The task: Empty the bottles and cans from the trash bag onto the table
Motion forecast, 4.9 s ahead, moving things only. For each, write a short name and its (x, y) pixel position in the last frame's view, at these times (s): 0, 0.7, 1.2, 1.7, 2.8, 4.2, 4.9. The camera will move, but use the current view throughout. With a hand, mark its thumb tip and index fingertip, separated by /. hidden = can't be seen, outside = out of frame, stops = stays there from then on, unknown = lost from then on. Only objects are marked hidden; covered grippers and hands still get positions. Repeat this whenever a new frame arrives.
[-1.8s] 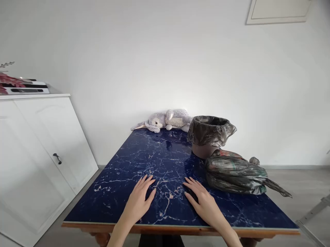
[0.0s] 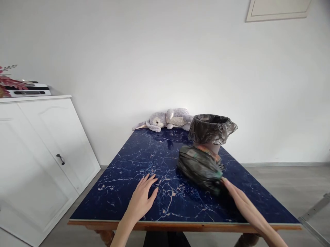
black plastic trash bag: (201, 169) (190, 174) (182, 174) (182, 175) (174, 171) (178, 175) (176, 173)
left hand: (158, 189)/(159, 179) (158, 188)/(159, 178) (158, 189)/(159, 179) (170, 193)/(171, 177) (154, 176)/(154, 172) (149, 186)/(151, 183) (150, 186)/(148, 193)
right hand: (225, 182)/(217, 176) (212, 185)/(209, 182) (182, 186)/(179, 187) (178, 189)/(176, 190) (171, 179)/(171, 179) (175, 200)/(167, 187) (187, 191)/(187, 195)

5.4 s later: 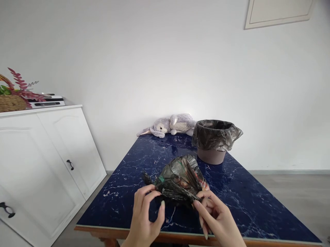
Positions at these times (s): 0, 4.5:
black plastic trash bag: (179, 180) (162, 213)
left hand: (159, 202)/(160, 195) (67, 172)/(69, 168)
right hand: (195, 202)/(194, 200) (213, 205)/(211, 184)

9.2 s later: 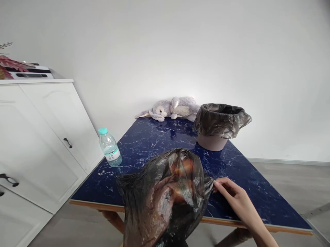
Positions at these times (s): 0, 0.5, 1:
black plastic trash bag: (166, 198) (164, 196) (175, 194)
right hand: (215, 183)/(214, 187) (215, 183)/(214, 187) (229, 177)/(227, 180)

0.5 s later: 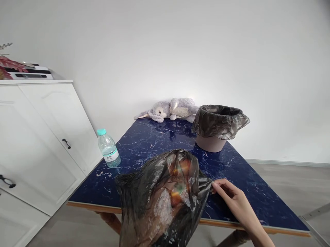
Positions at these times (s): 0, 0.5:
black plastic trash bag: (162, 198) (173, 195)
right hand: (214, 185)/(212, 189) (228, 178)/(225, 181)

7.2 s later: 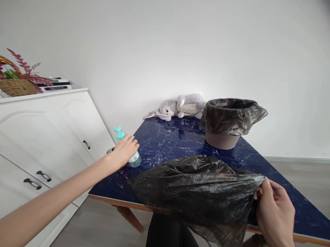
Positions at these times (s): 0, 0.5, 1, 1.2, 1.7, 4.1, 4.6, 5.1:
black plastic trash bag: (201, 192) (199, 193) (197, 194) (193, 195) (188, 192) (192, 196) (180, 196) (185, 192)
orange soda can: hidden hidden hidden (218, 179) (218, 179) (203, 183) hidden hidden
left hand: (127, 152)/(134, 150) (131, 152)/(142, 147) (136, 190)/(127, 199) (142, 184)/(133, 194) (137, 173)/(145, 168) (219, 186)/(218, 179) unknown

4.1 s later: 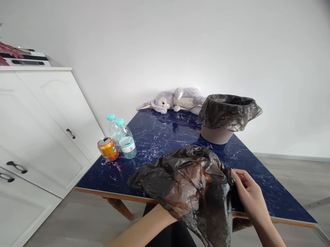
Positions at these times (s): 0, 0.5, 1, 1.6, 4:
black plastic trash bag: (188, 189) (175, 188) (180, 184) (180, 179) hidden
orange soda can: (199, 176) hidden hidden (179, 160) (103, 167)
right hand: (230, 171)/(229, 174) (228, 172)/(228, 179) (228, 174)/(229, 182) (231, 173)/(231, 183) unknown

